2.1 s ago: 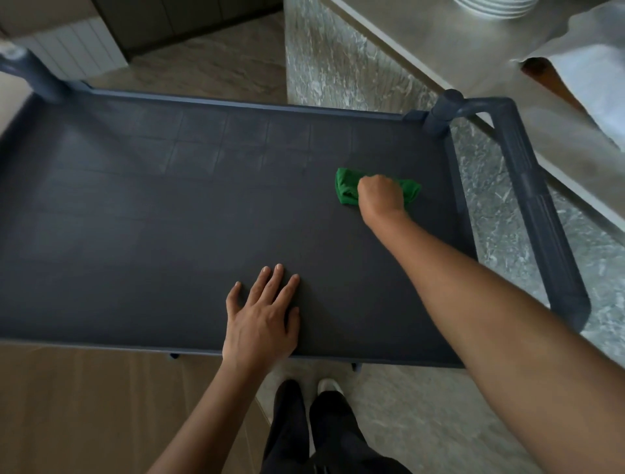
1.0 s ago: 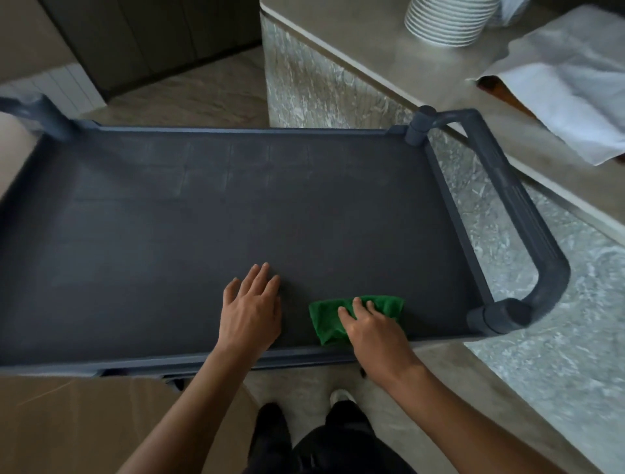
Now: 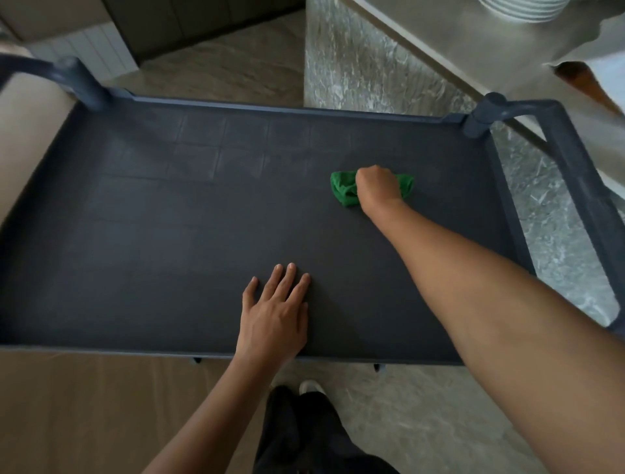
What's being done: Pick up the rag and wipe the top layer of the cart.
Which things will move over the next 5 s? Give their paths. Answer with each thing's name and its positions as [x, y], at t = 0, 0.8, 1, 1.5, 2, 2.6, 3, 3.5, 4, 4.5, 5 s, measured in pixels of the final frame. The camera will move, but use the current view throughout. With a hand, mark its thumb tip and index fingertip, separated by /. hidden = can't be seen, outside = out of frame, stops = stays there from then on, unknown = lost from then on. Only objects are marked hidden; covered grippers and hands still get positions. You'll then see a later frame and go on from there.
green rag: [367, 187] [371, 311] [358, 318] [326, 323] [317, 205] [317, 237] [310, 306] [259, 315] [269, 280] [281, 173] [276, 204]
left hand: [302, 300]/[301, 272] [304, 298]/[302, 266] [286, 293]/[283, 266] [243, 296]/[242, 264] [240, 301]/[243, 264] [240, 300]/[243, 269] [239, 296]/[241, 264] [182, 289]/[185, 255] stops
right hand: [374, 181]/[370, 184] [381, 321]/[365, 291] [367, 328]/[348, 297] [339, 335]/[321, 300] [320, 200]/[318, 199] [326, 238]/[316, 229] [318, 316]/[305, 284] [255, 325]/[241, 288] [256, 286]/[245, 260] [263, 179]/[260, 159] [282, 210]/[259, 189]

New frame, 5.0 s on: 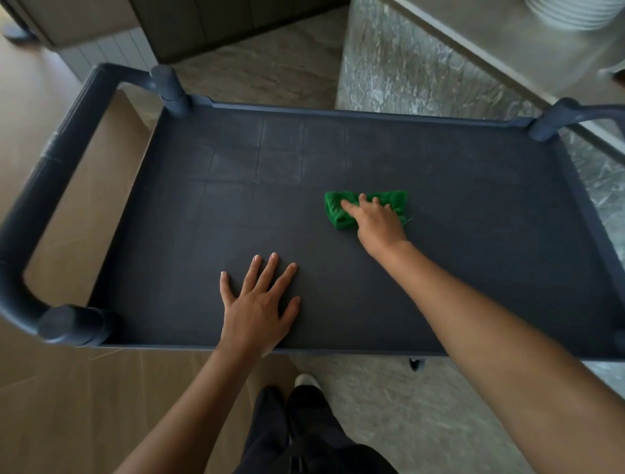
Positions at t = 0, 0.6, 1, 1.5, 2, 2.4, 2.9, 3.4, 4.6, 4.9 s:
green rag: [364, 208] [331, 308] [312, 313] [311, 208] [312, 190] [292, 283] [248, 307] [216, 307] [179, 236] [184, 305]
left hand: [296, 293]/[290, 258] [273, 280]/[270, 253] [229, 290]/[229, 257] [232, 292]/[232, 258] [232, 293]/[232, 258] [232, 291]/[231, 257] [162, 278]/[174, 255] [119, 281]/[127, 274] [114, 279]/[130, 266] [113, 281]/[125, 269]
right hand: [372, 214]/[345, 193] [335, 318]/[309, 286] [322, 330]/[291, 289] [311, 204]/[295, 188] [306, 185]/[303, 183] [290, 287]/[275, 262] [243, 325]/[226, 294] [213, 357]/[204, 325] [165, 243]/[149, 226] [192, 316]/[159, 302]

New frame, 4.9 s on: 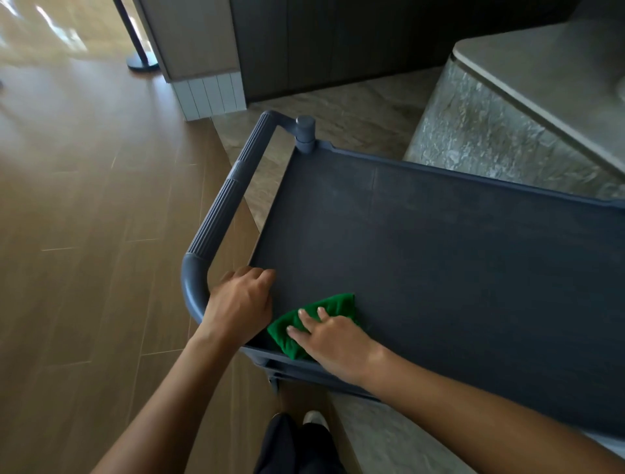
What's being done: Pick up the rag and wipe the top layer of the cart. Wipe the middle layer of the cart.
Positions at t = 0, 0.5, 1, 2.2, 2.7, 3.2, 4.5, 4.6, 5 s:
green rag: [311, 323] [396, 310] [358, 281] [78, 152] [154, 86] [212, 62] [393, 57] [400, 59] [431, 75]
left hand: [265, 290]/[270, 281] [328, 303]/[336, 282] [343, 275]/[339, 260] [70, 118]/[89, 144] [146, 63]/[157, 76] [212, 32]/[221, 43] [400, 53]/[409, 49] [409, 56]/[417, 52] [444, 68]/[447, 70]
right hand: [317, 334]/[288, 315] [398, 309]/[389, 286] [380, 263]/[348, 256] [87, 144]/[75, 130] [165, 78]/[162, 75] [233, 58]/[231, 56] [390, 65]/[395, 51] [398, 67]/[400, 55] [436, 74]/[436, 84]

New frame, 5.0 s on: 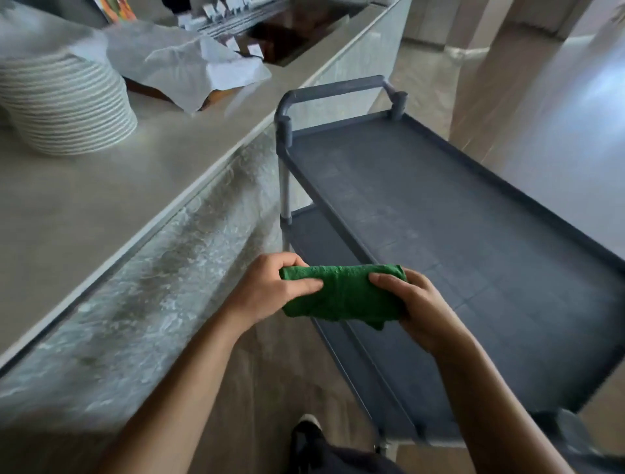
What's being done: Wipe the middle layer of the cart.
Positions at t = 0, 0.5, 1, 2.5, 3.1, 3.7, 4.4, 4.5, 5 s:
green rag: [345, 293] [351, 192] [332, 158] [341, 150] [318, 154] [348, 139] [342, 145] [362, 138] [347, 148]
dark gray utility cart: [439, 254] [439, 254] [439, 254] [439, 254] [439, 254] [439, 254] [439, 254] [439, 254] [427, 241]
left hand: [325, 280]/[310, 280] [336, 183]/[334, 187] [323, 151]/[324, 147] [292, 124]/[290, 98] [288, 126]/[296, 114] [286, 126]/[294, 118] [287, 127]/[294, 121] stops
right hand: [369, 275]/[364, 276] [388, 181]/[364, 180] [345, 155]/[331, 153] [334, 153]/[338, 137] [306, 160]/[305, 142] [340, 141]/[341, 129] [341, 146]/[338, 131] [361, 141]/[356, 127] [340, 154]/[335, 139]

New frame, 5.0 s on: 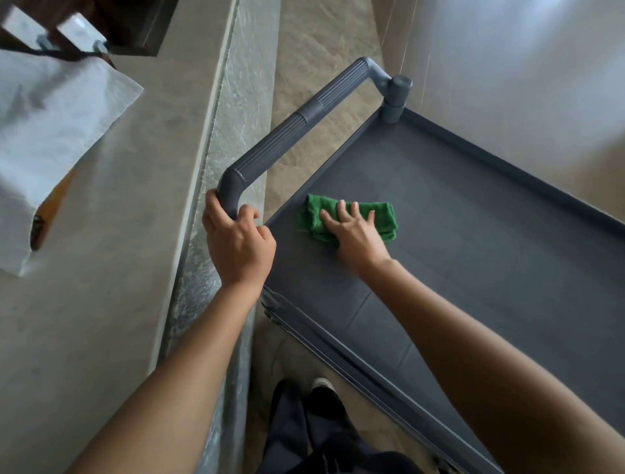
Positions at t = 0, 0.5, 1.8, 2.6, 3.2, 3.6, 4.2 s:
green rag: [351, 219] [350, 269] [448, 311] [470, 284] [469, 339] [480, 298] [497, 308]
dark gray utility cart: [474, 288] [504, 306] [580, 350] [582, 357] [580, 349] stops
left hand: [244, 230]/[250, 219] [279, 229]/[283, 220] [375, 241]/[377, 234] [391, 232]/[389, 209] [417, 278]/[432, 261] [416, 273]/[439, 250] [419, 279]/[436, 256]
right hand: [343, 235]/[322, 205] [344, 288]/[319, 256] [451, 326]/[417, 300] [467, 303]/[451, 259] [454, 351]/[447, 306] [471, 299]/[465, 263] [489, 310]/[493, 279]

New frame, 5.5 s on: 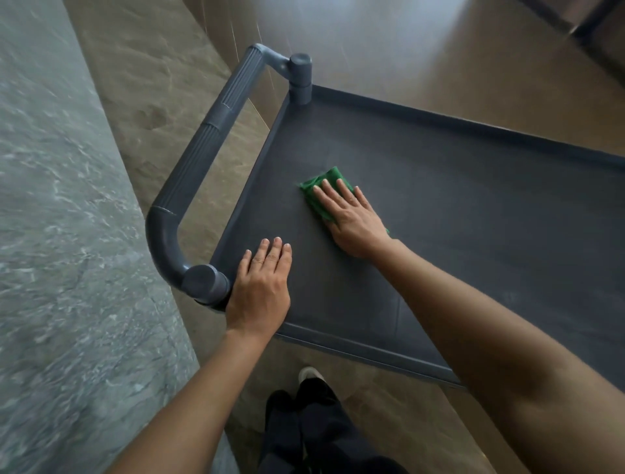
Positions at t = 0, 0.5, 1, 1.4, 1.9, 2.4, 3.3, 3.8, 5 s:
green rag: [338, 198] [334, 310] [348, 222] [353, 206] [346, 298] [390, 324] [408, 198] [408, 330] [409, 258]
left hand: [273, 273]/[279, 248] [284, 270]/[280, 245] [293, 273]/[280, 245] [294, 275]/[282, 247] [291, 275]/[280, 249] [348, 283]/[339, 258] [359, 288]/[351, 265] stops
right hand: [325, 216]/[316, 186] [341, 331]/[308, 310] [370, 230]/[339, 204] [366, 224]/[342, 193] [364, 317]/[331, 294] [405, 348]/[375, 323] [426, 215]/[398, 184] [423, 351]/[396, 330] [428, 276]/[397, 253]

